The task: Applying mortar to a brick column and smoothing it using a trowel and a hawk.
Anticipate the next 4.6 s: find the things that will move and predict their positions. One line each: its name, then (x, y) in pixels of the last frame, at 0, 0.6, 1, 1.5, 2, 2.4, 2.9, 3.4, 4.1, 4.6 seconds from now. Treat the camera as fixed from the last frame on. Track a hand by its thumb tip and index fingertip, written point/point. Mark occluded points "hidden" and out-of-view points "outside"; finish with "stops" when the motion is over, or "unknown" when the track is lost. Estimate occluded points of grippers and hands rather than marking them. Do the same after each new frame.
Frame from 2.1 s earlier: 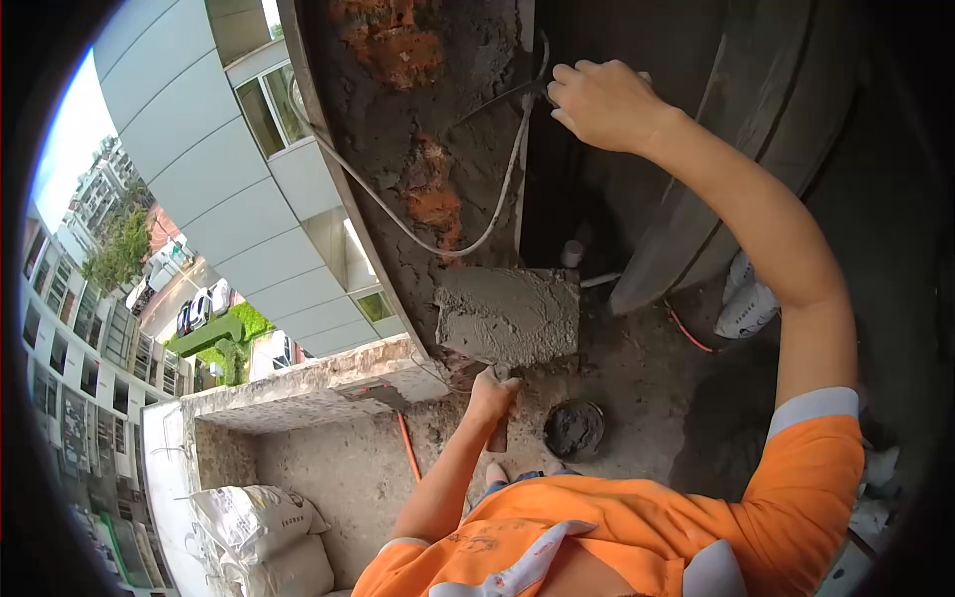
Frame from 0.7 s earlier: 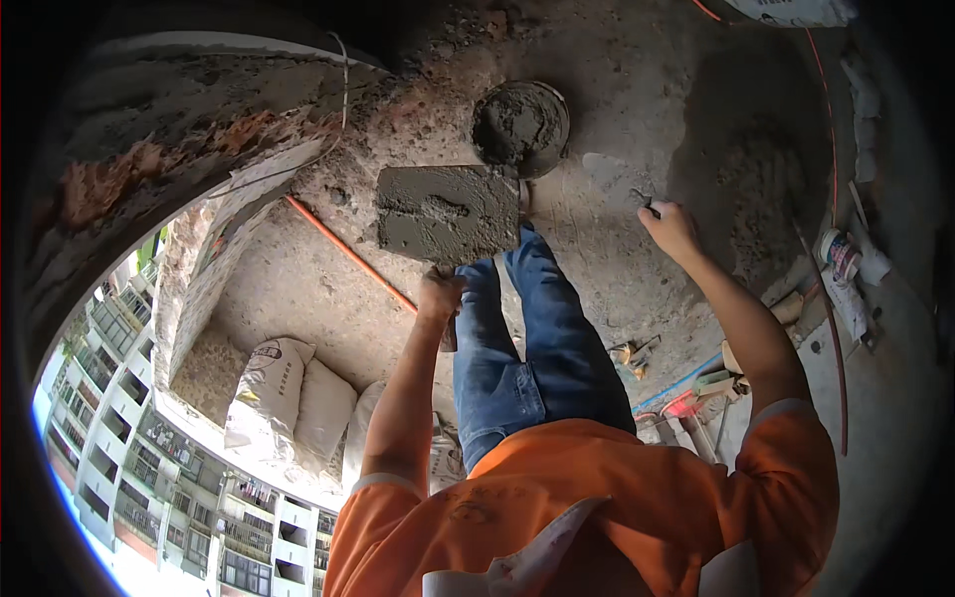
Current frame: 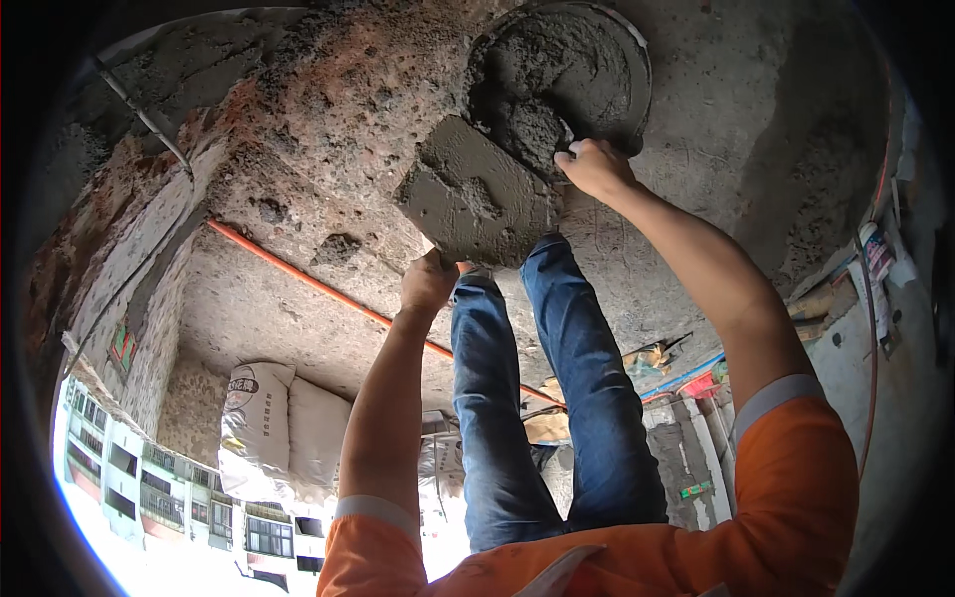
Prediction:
rectangular mortar hawk with wooden handle: (475, 194) (466, 175) (619, 137) hidden hidden hidden hidden hidden hidden hidden
pointed steel trowel with wooden handle: (546, 134) (549, 121) (800, 271) hidden hidden hidden hidden hidden hidden hidden
left hand: (455, 264)/(443, 264) (448, 252)/(437, 249) (592, 281)/(553, 271) unknown
right hand: (561, 154)/(576, 155) (573, 163)/(578, 162) (725, 380)/(763, 341) unknown

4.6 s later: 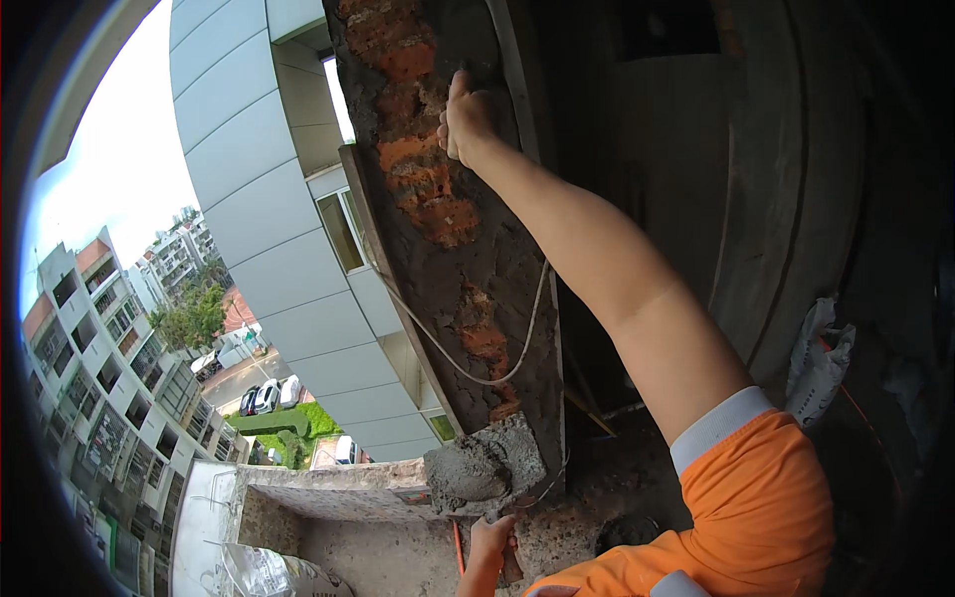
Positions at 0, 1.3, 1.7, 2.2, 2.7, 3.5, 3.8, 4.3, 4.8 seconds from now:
rectangular mortar hawk with wooden handle: (483, 467) (493, 462) (516, 459) (596, 438) (652, 411) (633, 380) (627, 390) (534, 444) (457, 476)
pointed steel trowel with wooden handle: (466, 45) (492, 85) (552, 155) (633, 412) (674, 364) (676, 336) (654, 335) outside (467, 3)
left hand: (516, 517)/(507, 523) (517, 512)/(512, 523) (536, 509)/(534, 516) (605, 488)/(598, 488) (657, 471)/(648, 465) (627, 449)/(616, 447) (612, 451)/(598, 445) (549, 503)/(540, 508) (487, 521)/(485, 526)
right hand: (457, 70)/(445, 112) (488, 123)/(487, 155) (544, 211)/(557, 205) (660, 451)/(664, 434) (702, 407)/(705, 393) (720, 367)/(724, 348) (705, 356)/(708, 337) (550, 31)/(554, 13) (488, 25)/(482, 52)

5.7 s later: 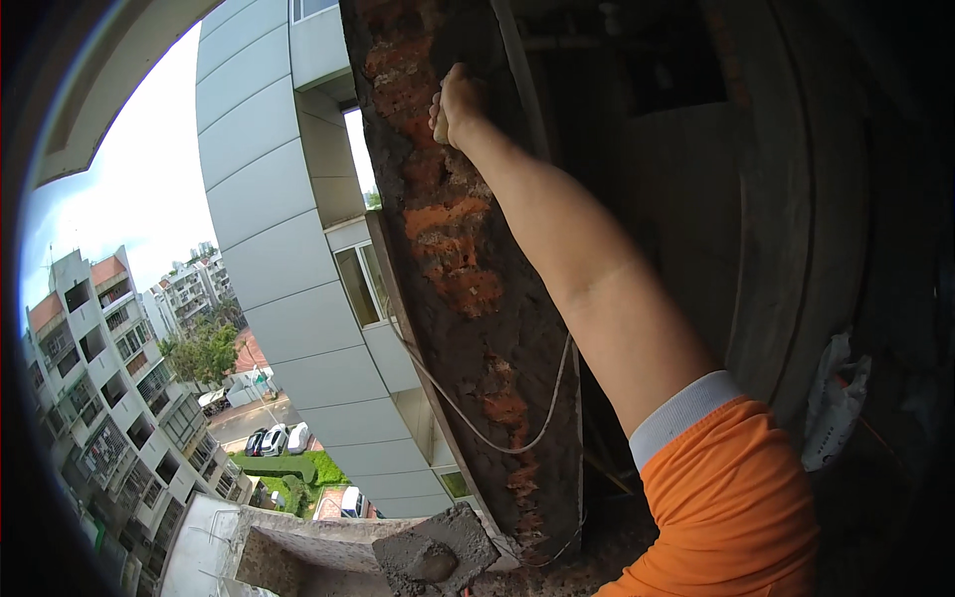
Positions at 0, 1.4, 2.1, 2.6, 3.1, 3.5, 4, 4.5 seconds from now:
rectangular mortar hawk with wooden handle: (436, 552) (499, 552) (581, 531) (553, 510) (545, 508) (543, 512) (536, 506) (562, 515)
pointed steel trowel with wooden handle: (463, 42) (480, 289) (677, 514) (624, 497) (572, 532) (589, 504) (592, 495) (573, 463)
left hand: (474, 593)/outside outside (593, 584)/(581, 591) (575, 570)/(563, 575) (585, 559)/(575, 561) (561, 571)/(551, 575) (553, 565)/(543, 567) (565, 574)/(549, 566)
right hand: (456, 70)/(443, 90) (520, 319)/(500, 353) (712, 507)/(717, 526) (666, 499)/(664, 483) (608, 537)/(613, 521) (630, 508)/(629, 494) (634, 499)/(635, 483) (619, 460)/(619, 445)

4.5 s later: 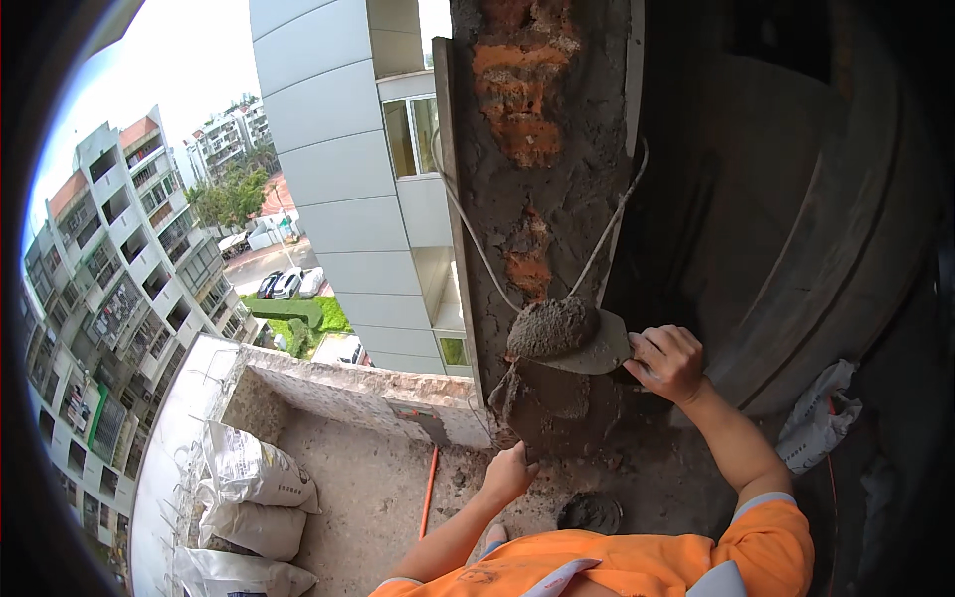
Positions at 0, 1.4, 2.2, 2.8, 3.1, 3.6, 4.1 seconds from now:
rectangular mortar hawk with wooden handle: (552, 400) (529, 382) (547, 460) (469, 531) (504, 537) (537, 536) (535, 537)
pointed steel trowel with wooden handle: (585, 343) (580, 126) (610, 467) (599, 565) (602, 527) (602, 529) (572, 533)
left hand: (536, 465)/(524, 451) (538, 437)/(527, 443) (540, 512)/(530, 515) (452, 561)/(446, 558) (481, 555)/(474, 554) (508, 544)/(504, 543) (506, 544)/(501, 543)
right hand: (630, 357)/(636, 341) (595, 176)/(614, 182) (636, 482)/(632, 500) (602, 586)/(611, 585) (624, 534)/(625, 536) (609, 536)/(609, 536) (568, 546)/(572, 549)

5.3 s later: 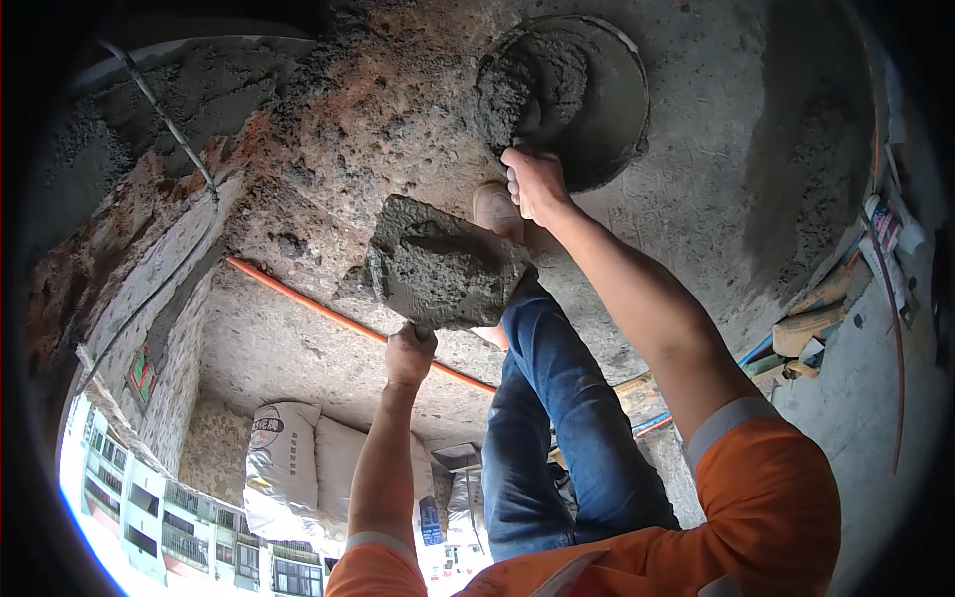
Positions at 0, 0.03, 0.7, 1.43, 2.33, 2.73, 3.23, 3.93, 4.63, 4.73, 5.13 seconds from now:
rectangular mortar hawk with wooden handle: (445, 266) (443, 267) (573, 186) hidden hidden hidden hidden hidden hidden hidden hidden
pointed steel trowel with wooden handle: (506, 109) (507, 108) (661, 244) hidden hidden hidden hidden hidden hidden hidden hidden
left hand: (428, 328)/(421, 334) (425, 331)/(418, 337) (530, 295)/(508, 289) outside unknown
right hand: (503, 160)/(514, 167) (504, 160)/(513, 166) (632, 358)/(664, 327) unknown

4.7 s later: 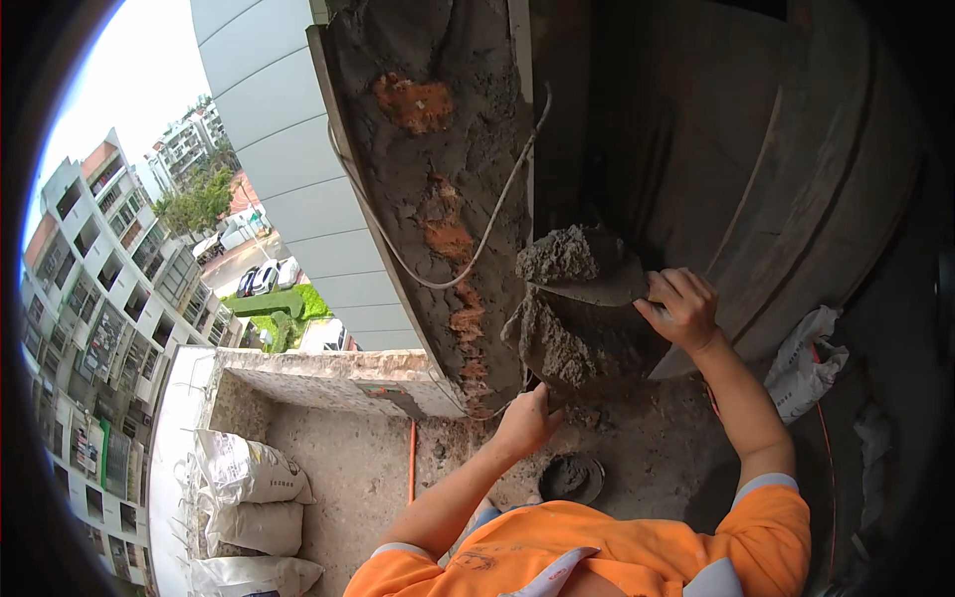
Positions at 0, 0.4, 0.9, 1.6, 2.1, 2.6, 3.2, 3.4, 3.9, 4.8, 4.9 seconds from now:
rectangular mortar hawk with wooden handle: (576, 340) (512, 345) (477, 316) (478, 323) (472, 330) (508, 345) (547, 327) (546, 317) (554, 333) (474, 342) (466, 337)
pointed steel trowel with wooden handle: (600, 287) (439, 69) outside outside outside (553, 273) (566, 312) (600, 355) (600, 305) (418, 114) (412, 86)
left hand: (560, 412)/(550, 392) (522, 410)/(513, 413) (491, 384)/(482, 384) (490, 386)/(482, 390) (486, 398)/(475, 399) (516, 408)/(506, 411) (561, 397)/(548, 388) (548, 392)/(533, 393) (549, 405)/(533, 400) (489, 413)/(476, 415) (488, 407)/(475, 410)
right hand: (640, 296)/(653, 278) (478, 141)/(506, 123) outside outside outside (575, 325)/(591, 314) (586, 372)/(600, 360) (640, 376)/(647, 359) (630, 354)/(645, 337) (485, 144)/(504, 122) (456, 91)/(488, 80)

